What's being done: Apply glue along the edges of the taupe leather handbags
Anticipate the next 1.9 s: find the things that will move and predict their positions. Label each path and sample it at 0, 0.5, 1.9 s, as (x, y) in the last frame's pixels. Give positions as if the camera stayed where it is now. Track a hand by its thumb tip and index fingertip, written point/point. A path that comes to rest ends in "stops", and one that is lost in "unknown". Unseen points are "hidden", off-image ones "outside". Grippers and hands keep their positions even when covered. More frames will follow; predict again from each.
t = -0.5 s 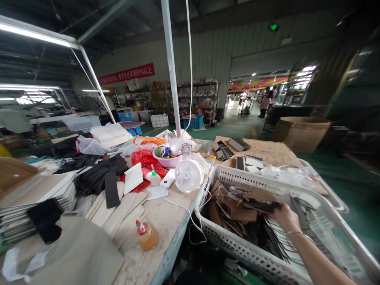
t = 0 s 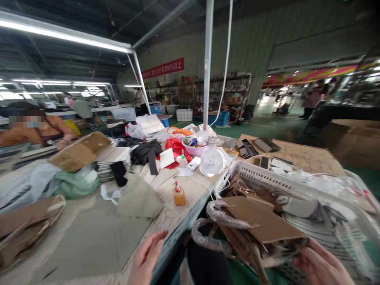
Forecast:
taupe leather handbag: (261, 228) outside outside
left hand: (167, 241)/(166, 234) outside outside
right hand: (292, 245)/(291, 238) (151, 255)/(149, 255) outside

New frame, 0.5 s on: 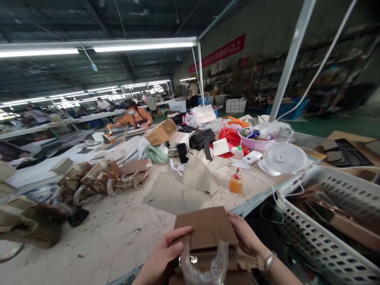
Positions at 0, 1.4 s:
taupe leather handbag: (205, 240) (170, 219)
left hand: (184, 240)/(189, 226) (167, 227)/(166, 220)
right hand: (221, 216)/(216, 216) (186, 229)/(186, 227)

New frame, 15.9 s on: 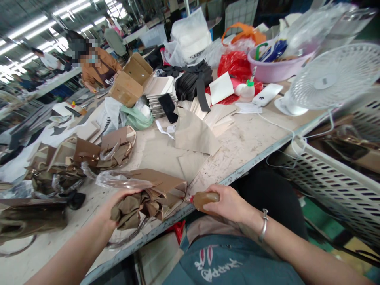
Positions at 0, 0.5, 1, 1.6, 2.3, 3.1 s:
amber glue bottle with red nozzle: (205, 201) (208, 200) (206, 200) (206, 195) (210, 190) (214, 187)
taupe leather handbag: hidden (154, 198) (157, 188) (160, 176) (165, 172) (170, 169)
right hand: (207, 206)/(206, 200) (210, 204)/(210, 197) (211, 206)/(205, 196) (215, 203)/(207, 198) (220, 198)/(208, 192) (220, 194)/(213, 186)

